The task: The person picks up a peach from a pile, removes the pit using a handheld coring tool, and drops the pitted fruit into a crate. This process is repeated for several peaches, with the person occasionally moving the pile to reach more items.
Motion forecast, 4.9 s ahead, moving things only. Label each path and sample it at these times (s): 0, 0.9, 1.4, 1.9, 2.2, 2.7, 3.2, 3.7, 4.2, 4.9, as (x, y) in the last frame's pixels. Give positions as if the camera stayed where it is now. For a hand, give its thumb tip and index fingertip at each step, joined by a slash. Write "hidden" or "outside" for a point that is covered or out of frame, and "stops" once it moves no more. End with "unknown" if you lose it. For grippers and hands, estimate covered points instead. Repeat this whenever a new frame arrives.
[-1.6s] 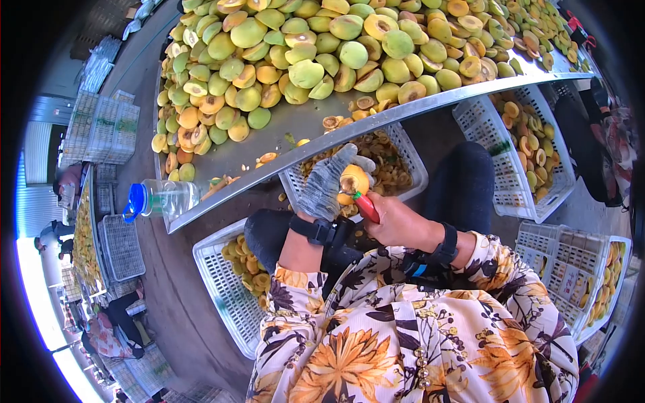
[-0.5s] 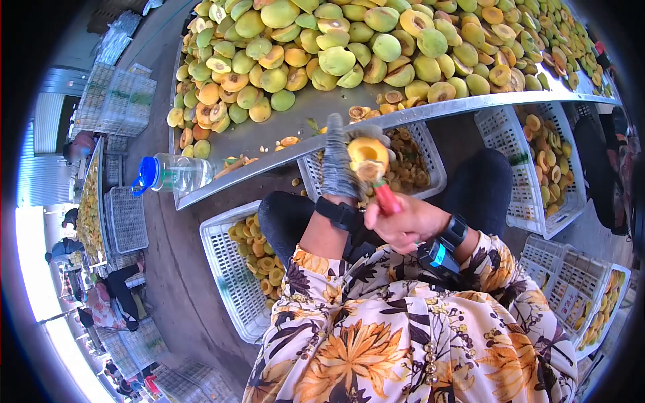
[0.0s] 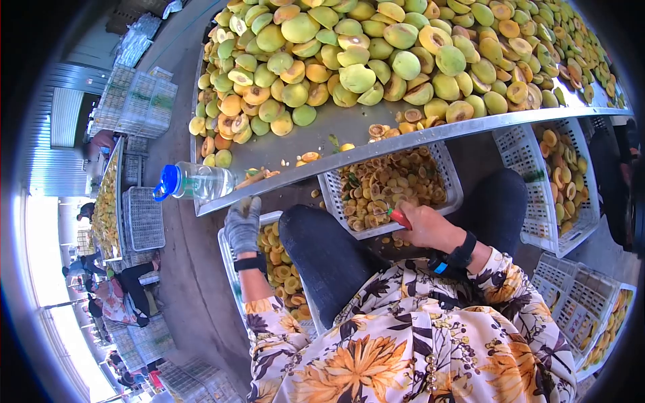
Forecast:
red-handled coring tool: (397, 217) (371, 194) (383, 200) (386, 219) (382, 219) (375, 222) (369, 212) (407, 205) (409, 214) (396, 180)
yellow-green peach half: (294, 95) (307, 160) (350, 185) (371, 194) (366, 194) (372, 196) (368, 184) hidden hidden hidden
yellow-green peach half: (270, 110) (270, 110) (270, 110) (270, 110) (270, 110) (270, 110) (270, 110) (270, 110) (295, 131) (350, 182)
left hand: (260, 193)/(256, 198) (272, 141)/(315, 134) (323, 157)/(353, 155) (353, 159)/(378, 169) (345, 161)/(378, 167) (361, 168)/(374, 170) (354, 153)/(373, 163) (263, 217)/(252, 212) (286, 106)/(262, 98) (318, 154)/(355, 159)
right hand: (400, 236)/(405, 216) (368, 216)/(372, 190) (373, 221)/(382, 197) (383, 236)/(385, 224) (376, 241)/(378, 235) (370, 251)/(364, 249) (367, 240)/(358, 237) (408, 217)/(410, 212) (409, 226)/(415, 216) (378, 204)/(387, 184)

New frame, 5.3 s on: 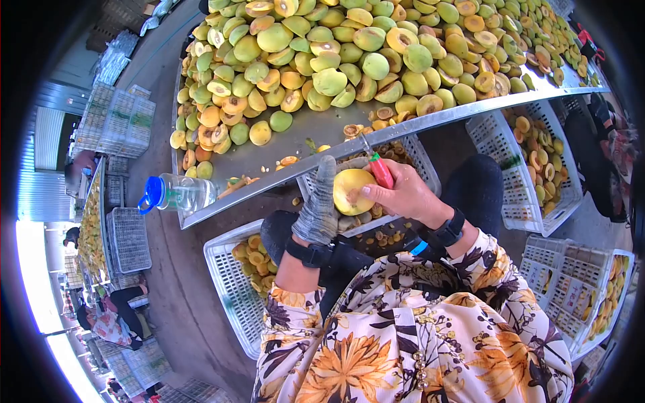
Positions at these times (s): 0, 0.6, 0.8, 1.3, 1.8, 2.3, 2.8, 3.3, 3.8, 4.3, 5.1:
red-handled coring tool: (379, 167) (374, 193) (376, 196) (361, 195) (359, 217) (391, 156) (363, 194) (372, 206) (367, 196) (360, 198) (364, 209)
yellow-green peach half: (354, 191) (357, 171) (365, 172) (345, 179) (339, 194) (360, 166) (341, 180) (356, 186) (346, 183) (343, 192) (349, 196)
left hand: (327, 158)/(363, 164) (332, 162)/(341, 149) (347, 163)/(352, 150) (333, 150)/(352, 159) (316, 153)/(348, 171) (313, 160)/(341, 150) (315, 164)/(332, 153) (348, 166)/(353, 157) (331, 151)/(351, 157) (316, 171)/(329, 165) (342, 178)/(341, 168)
right hand: (360, 191)/(366, 174) (369, 210)/(379, 199) (374, 211)/(379, 200) (364, 211)/(366, 202) (373, 219)/(373, 205) (365, 173)/(370, 164) (359, 212)/(368, 200) (375, 221)/(378, 208) (361, 214)/(369, 192) (362, 212)/(366, 198) (372, 224)/(370, 213)

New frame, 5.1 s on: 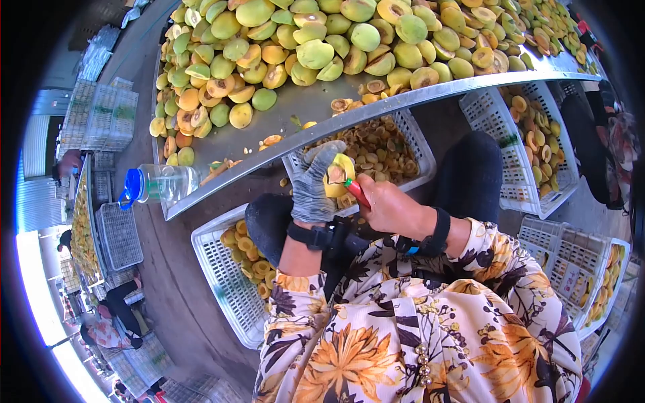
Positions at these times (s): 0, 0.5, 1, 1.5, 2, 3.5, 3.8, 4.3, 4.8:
red-handled coring tool: (355, 189) (343, 186) (329, 187) (328, 192) (329, 208) (331, 205) (336, 194) (326, 208) (328, 214)
yellow-green peach half: (339, 175) (325, 173) (318, 173) (316, 175) (295, 205) (314, 200) (321, 190) (315, 197) (320, 202)
left hand: (330, 156)/(328, 146) (302, 152)/(319, 142) (304, 152)/(299, 147) (312, 163)/(307, 151) (284, 190)/(292, 182) (292, 183)/(303, 178) (298, 177)/(306, 168) (303, 179)/(307, 173) (309, 182)/(314, 178)
right hand: (364, 206)/(362, 194) (347, 202)/(346, 191) (336, 200)/(335, 190) (333, 202)/(331, 194) (330, 224)/(326, 210) (339, 211)/(341, 205) (343, 203)/(346, 199) (337, 221)/(334, 209) (339, 237)/(339, 228)

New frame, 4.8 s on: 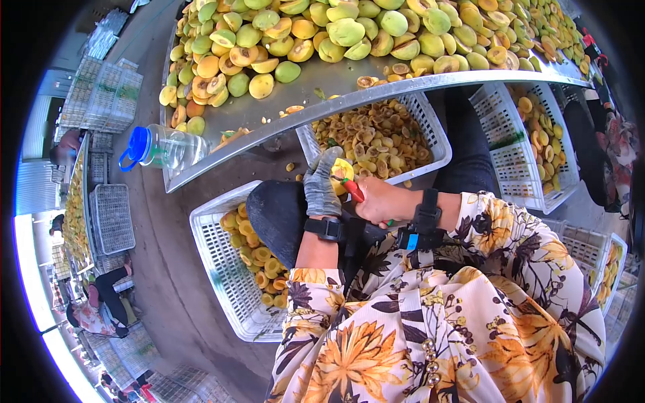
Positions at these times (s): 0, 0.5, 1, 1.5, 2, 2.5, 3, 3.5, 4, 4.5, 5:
red-handled coring tool: (351, 187) (349, 185) (348, 191) (352, 188) (347, 180) (383, 148) (394, 137) (374, 161) (376, 166) (382, 155) (374, 168)
yellow-green peach half: (342, 175) (332, 174) (337, 176) (342, 172) (338, 164) (363, 175) (368, 151) (347, 158) (353, 157) stops
left hand: (332, 153)/(336, 150) (304, 156)/(320, 153) (327, 154)/(335, 153) (332, 150)/(340, 148) (309, 145)/(327, 143) (336, 138)/(366, 141) (357, 144)/(362, 137) (312, 140)/(338, 137) (324, 137)/(345, 138) (325, 135)/(343, 135) (332, 135)/(348, 137)
right hand: (362, 211)/(361, 203) (355, 206)/(354, 205) (356, 204)/(355, 193) (363, 207)/(364, 203) (361, 190)/(360, 182) (373, 173)/(379, 151) (375, 152)/(378, 152) (372, 176)/(370, 153) (378, 182)/(386, 170) (380, 170)/(384, 155) (379, 179)/(383, 167)

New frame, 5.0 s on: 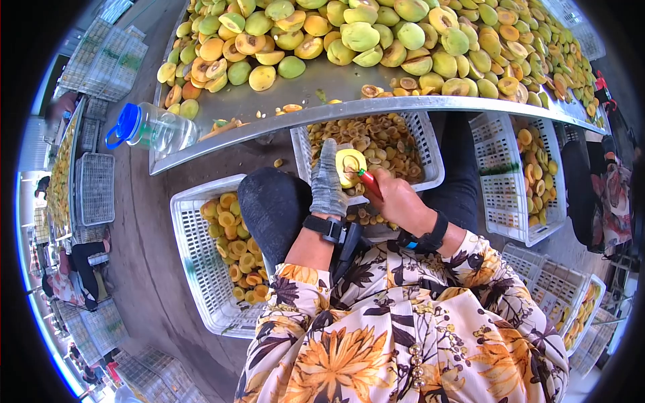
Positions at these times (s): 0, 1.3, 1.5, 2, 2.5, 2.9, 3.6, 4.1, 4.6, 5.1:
red-handled coring tool: (367, 180) (363, 184) (350, 217) (369, 177) (358, 184) (358, 181) (367, 185) (364, 183) (355, 185) (370, 194)
yellow-green peach half: (350, 167) (343, 171) (336, 162) (353, 159) (350, 164) (348, 162) (351, 170) (355, 165) (346, 172) (355, 184)
left hand: (330, 141)/(346, 145) (320, 142)/(344, 145) (314, 138)/(340, 142) (328, 139)/(341, 134) (335, 140)/(341, 137) (323, 133)/(329, 125) (312, 145)/(352, 133) (334, 138)/(347, 134) (340, 148)/(343, 146) (361, 160)/(365, 162)
right hand: (371, 192)/(377, 181) (370, 201)/(365, 193) (368, 220)/(364, 210) (376, 194)/(381, 183) (368, 206)/(366, 187) (361, 202)/(362, 190) (374, 193)/(374, 175) (367, 198)/(374, 189) (369, 203)/(365, 187) (384, 212)/(379, 200)

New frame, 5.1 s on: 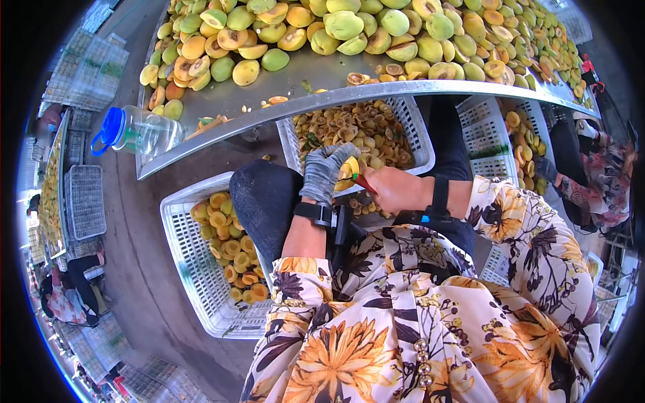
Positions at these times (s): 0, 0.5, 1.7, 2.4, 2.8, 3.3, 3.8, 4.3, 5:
red-handled coring tool: (362, 181) (345, 179) (355, 167) (349, 175) (367, 138) (384, 128) (380, 141) (363, 163) (362, 173)
yellow-green peach half: (347, 172) (334, 156) (347, 152) (340, 155) (335, 156) (353, 143) (355, 141) (346, 154) (344, 158)
left hand: (351, 148)/(354, 150) (316, 130)/(332, 132) (336, 132)/(339, 127) (335, 134)/(332, 131) (302, 125)/(333, 130) (334, 131)/(342, 123) (334, 129)/(342, 119) (320, 122)/(319, 114) (321, 126)/(340, 129)
right hand: (377, 200)/(372, 188) (356, 190)/(356, 176) (366, 184)/(365, 170) (354, 199)/(351, 192) (354, 162)/(364, 140) (365, 143)/(371, 143) (364, 147)/(366, 153) (369, 176)/(375, 166) (371, 188)/(368, 176)

